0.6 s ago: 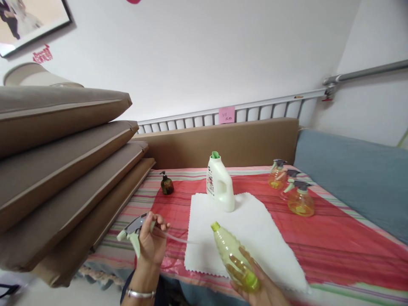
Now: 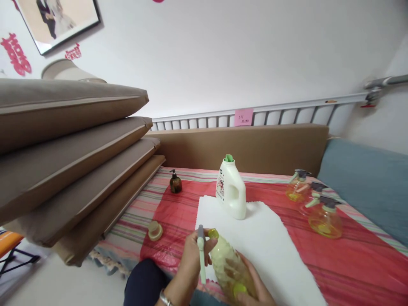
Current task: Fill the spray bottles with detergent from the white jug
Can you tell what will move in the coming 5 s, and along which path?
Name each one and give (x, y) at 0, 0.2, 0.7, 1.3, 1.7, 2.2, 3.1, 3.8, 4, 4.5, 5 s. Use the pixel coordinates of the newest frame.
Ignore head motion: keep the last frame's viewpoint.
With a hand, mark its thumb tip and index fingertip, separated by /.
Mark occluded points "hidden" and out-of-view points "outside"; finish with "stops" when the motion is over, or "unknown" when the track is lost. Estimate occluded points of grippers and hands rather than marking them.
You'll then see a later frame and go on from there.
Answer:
yellow-green spray bottle body: (231, 269) (230, 266) (224, 246) (225, 249) (226, 250) (224, 248) (228, 243) stops
grey trigger spray head: (201, 241) (213, 248) (222, 241) (222, 239) (223, 241) (223, 242) (230, 247) stops
white detergent jug: (231, 189) (231, 189) (231, 189) (230, 188) (236, 188) (301, 249) (315, 259) (317, 255) stops
left hand: (220, 236)/(216, 235) (228, 248)/(224, 238) (226, 240)/(226, 229) (225, 244)/(223, 229) (226, 246)/(223, 230) (225, 246)/(224, 229) (225, 252)/(225, 230) (226, 253)/(224, 230) unknown
right hand: (240, 285)/(233, 253) (222, 281)/(228, 243) (222, 256)/(223, 232) (237, 193)/(239, 191) (238, 184)/(240, 188) (306, 236)/(307, 233) (304, 250)/(295, 233) (295, 244)/(294, 233) (291, 241)/(295, 232) (292, 241)/(292, 229) (290, 238)/(293, 228)

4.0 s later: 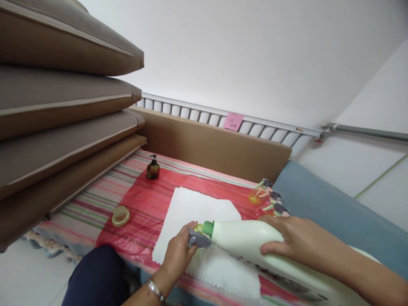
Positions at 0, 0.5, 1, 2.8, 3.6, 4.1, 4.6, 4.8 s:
right hand: (262, 242)/(264, 234) (262, 242)/(262, 231) (261, 240)/(263, 230) (259, 240)/(260, 226) unknown

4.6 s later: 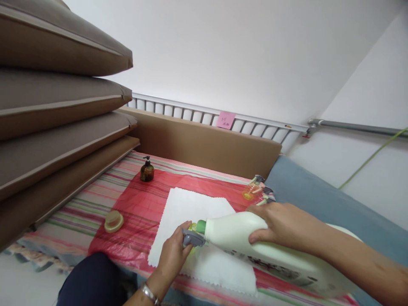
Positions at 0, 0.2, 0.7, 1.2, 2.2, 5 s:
grey trigger spray head: (194, 239) (194, 238) (193, 238) (193, 238) (192, 234) (192, 231)
white detergent jug: (277, 249) (277, 249) (276, 249) (275, 249) (263, 254) (214, 185)
right hand: (249, 234)/(250, 220) (249, 235)/(251, 221) (249, 236)/(251, 221) (249, 236)/(253, 222) (253, 230)/(257, 228) unknown

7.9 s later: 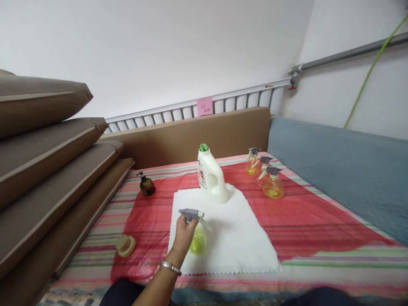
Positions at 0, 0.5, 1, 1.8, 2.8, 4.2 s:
yellow-green spray bottle body: (198, 241) (199, 239) (188, 229) (169, 284) (164, 290) (168, 279)
grey trigger spray head: (192, 215) (188, 216) (176, 211) (162, 223) (136, 224) (134, 225)
left hand: (198, 217)/(198, 216) (196, 219)/(196, 216) (183, 211)/(184, 212) (177, 228)/(176, 235) (148, 224)/(156, 232) (150, 225)/(153, 233)

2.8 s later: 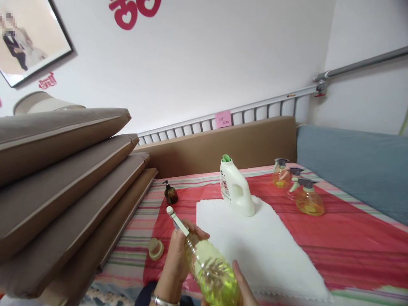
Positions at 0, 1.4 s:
right hand: (226, 257)/(202, 277) (224, 263)/(205, 254)

